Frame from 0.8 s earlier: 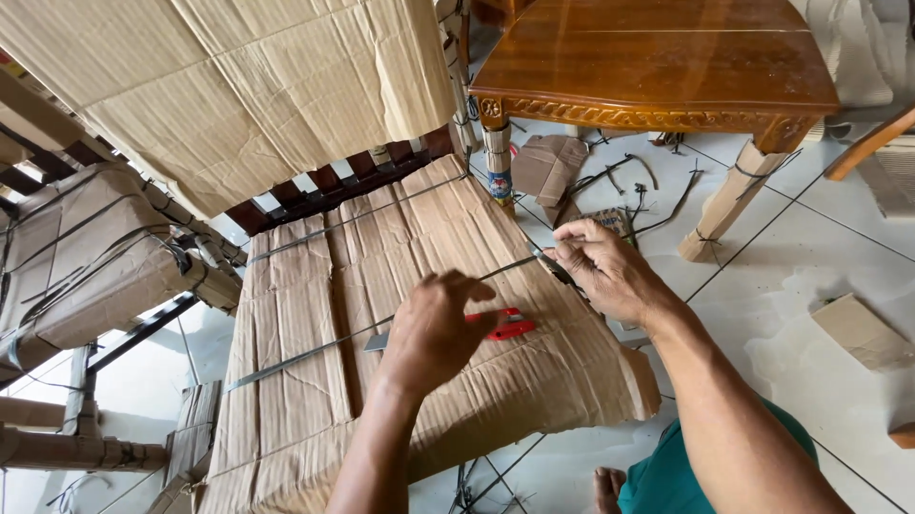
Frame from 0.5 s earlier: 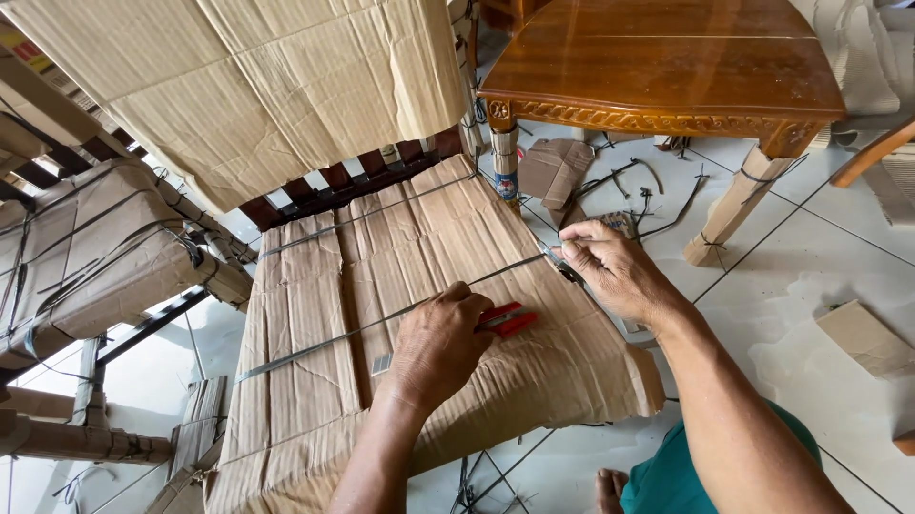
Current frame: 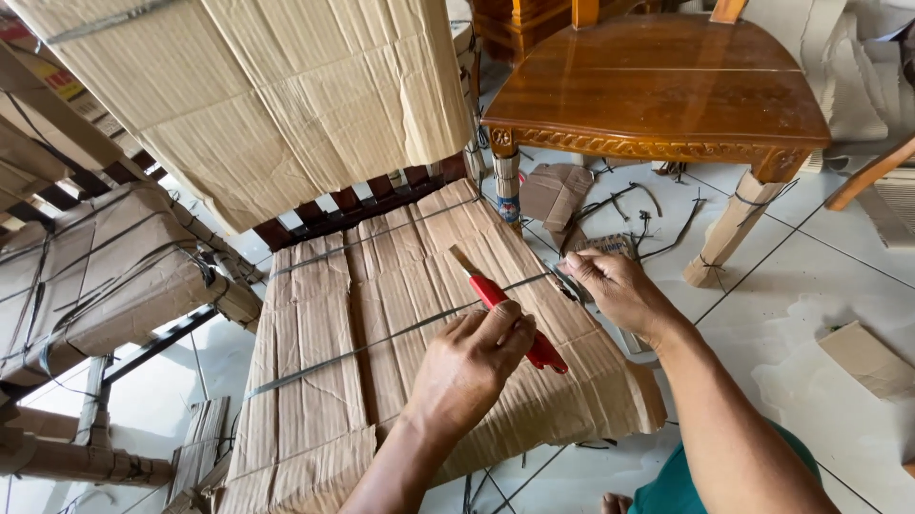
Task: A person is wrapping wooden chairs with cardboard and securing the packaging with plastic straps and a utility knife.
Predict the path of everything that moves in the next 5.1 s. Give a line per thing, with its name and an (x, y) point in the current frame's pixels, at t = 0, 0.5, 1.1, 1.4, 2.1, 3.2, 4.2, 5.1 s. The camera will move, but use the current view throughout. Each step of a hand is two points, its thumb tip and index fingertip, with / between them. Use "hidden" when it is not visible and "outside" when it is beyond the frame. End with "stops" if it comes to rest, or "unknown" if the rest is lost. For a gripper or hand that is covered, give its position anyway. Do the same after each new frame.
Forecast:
red utility knife: (499, 303) (560, 270) (653, 257) (636, 292) (591, 285) (620, 239) (606, 280) (630, 287)
black plastic strap: (518, 284) (500, 292) (460, 313) (438, 318) (449, 309) (432, 299) stops
left hand: (517, 343)/(528, 322) (581, 339)/(584, 323) (564, 268)/(518, 260) (514, 284)/(512, 266) (529, 280)/(521, 260) outside/(579, 510) (498, 480)/(516, 490) (271, 382)/(288, 397)
right hand: (571, 261)/(561, 271) (571, 286)/(598, 323) (645, 274)/(653, 279) (637, 311)/(656, 317) (589, 303)/(613, 308) (626, 266)/(607, 259) (607, 299)/(614, 293) (623, 300)/(625, 289)

